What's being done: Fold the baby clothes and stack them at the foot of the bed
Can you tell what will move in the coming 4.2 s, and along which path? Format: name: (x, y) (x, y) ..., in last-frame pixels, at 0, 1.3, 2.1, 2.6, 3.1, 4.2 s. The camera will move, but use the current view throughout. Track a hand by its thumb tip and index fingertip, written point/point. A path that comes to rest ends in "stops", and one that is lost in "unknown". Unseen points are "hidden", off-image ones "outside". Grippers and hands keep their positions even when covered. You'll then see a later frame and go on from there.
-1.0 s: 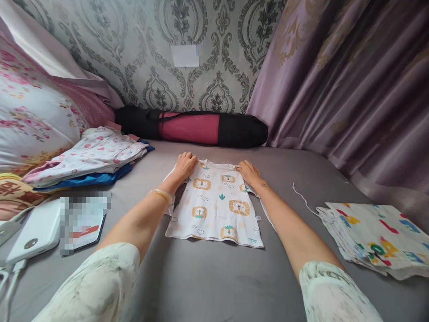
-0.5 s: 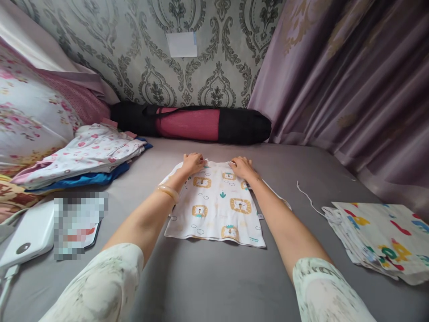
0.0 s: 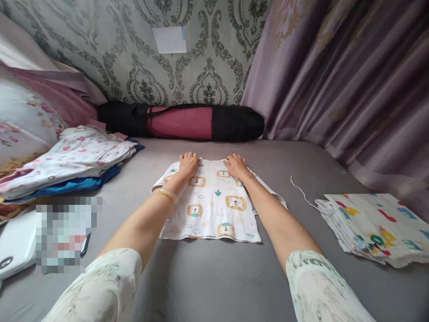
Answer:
left hand: (200, 160)/(196, 160) (240, 173)/(245, 169) (239, 176)/(244, 170) (244, 176)/(244, 169) (247, 179)/(245, 170) (246, 178)/(245, 170)
right hand: (226, 160)/(227, 160) (298, 177)/(286, 175) (297, 187)/(299, 188) (304, 167)/(307, 164) (282, 171)/(281, 166) (283, 179)/(283, 171)

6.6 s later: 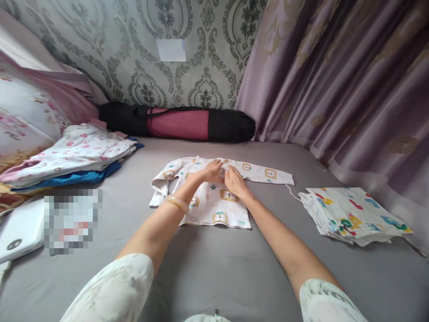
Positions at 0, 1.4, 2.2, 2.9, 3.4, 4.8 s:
right hand: (226, 171)/(225, 166) (184, 163)/(189, 158) (183, 164)/(187, 158) unknown

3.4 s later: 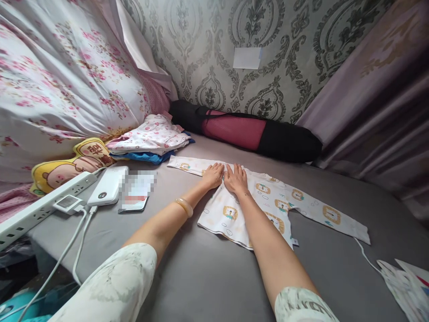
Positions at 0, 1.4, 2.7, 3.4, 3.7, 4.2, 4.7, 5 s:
left hand: (224, 172)/(225, 167) (210, 176)/(210, 174) (232, 196)/(236, 192) (209, 216)/(207, 204) (204, 217)/(196, 218) (204, 216)/(197, 212) (245, 223)/(245, 207) (242, 235)/(241, 209)
right hand: (227, 172)/(228, 165) (199, 215)/(199, 211) (255, 208)/(252, 198) (277, 260)/(271, 240) (289, 274)/(276, 266) (300, 276)/(281, 267) (250, 220)/(250, 204) (251, 242)/(248, 220)

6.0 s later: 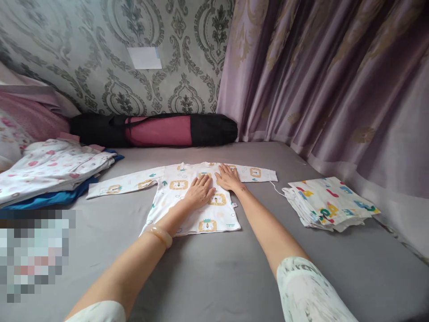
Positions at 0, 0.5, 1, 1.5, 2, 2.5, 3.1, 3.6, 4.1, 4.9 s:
left hand: (213, 189)/(212, 180) (214, 182)/(212, 181) (225, 173)/(227, 169) (229, 179)/(227, 168) (231, 181)/(228, 166) (209, 172)/(208, 163) (178, 166)/(182, 165) (183, 171)/(179, 163) (179, 171)/(176, 165) (178, 175)/(178, 165)
right hand: (216, 173)/(217, 166) (252, 167)/(252, 162) unknown

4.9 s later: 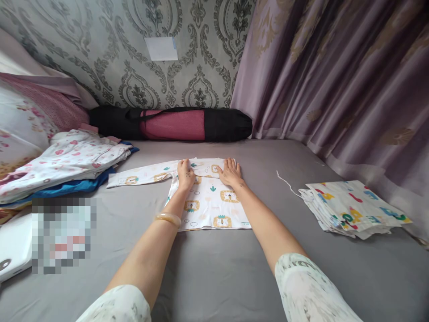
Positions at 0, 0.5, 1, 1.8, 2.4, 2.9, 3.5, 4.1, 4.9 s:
left hand: (191, 170)/(192, 160) (191, 171)/(191, 161) (199, 168)/(197, 161) (209, 169)/(205, 161) (210, 172)/(207, 164) (202, 171)/(195, 162) (203, 170)/(194, 162) (179, 165)/(174, 160) (117, 179)/(107, 176)
right hand: (218, 166)/(226, 160) (224, 167)/(230, 160) (213, 167)/(217, 159) (213, 170)/(215, 162) (214, 169)/(215, 162) (213, 169)/(215, 162) (213, 169)/(216, 162) (212, 169)/(215, 161) (176, 168)/(175, 171)

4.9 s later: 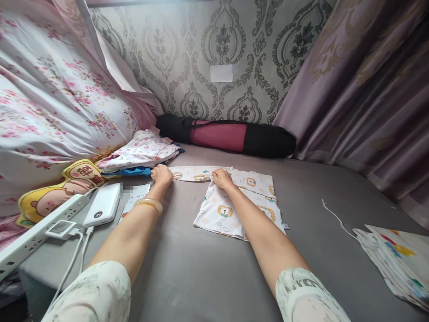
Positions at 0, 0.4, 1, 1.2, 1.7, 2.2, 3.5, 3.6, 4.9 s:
left hand: (168, 172)/(161, 168) (170, 161)/(167, 159) (190, 130)/(188, 133) (199, 131)/(197, 134) (236, 141)/(233, 145) (211, 172)/(214, 168) (212, 182)/(215, 176) (212, 182)/(215, 176) (212, 177)/(214, 175)
right hand: (214, 174)/(212, 176) (211, 177)/(212, 175) (204, 177)/(212, 170) (205, 176)/(211, 169) (246, 166)/(235, 167) (256, 166)/(244, 169) (266, 183)/(267, 178) (264, 179)/(264, 175) (232, 163)/(229, 160)

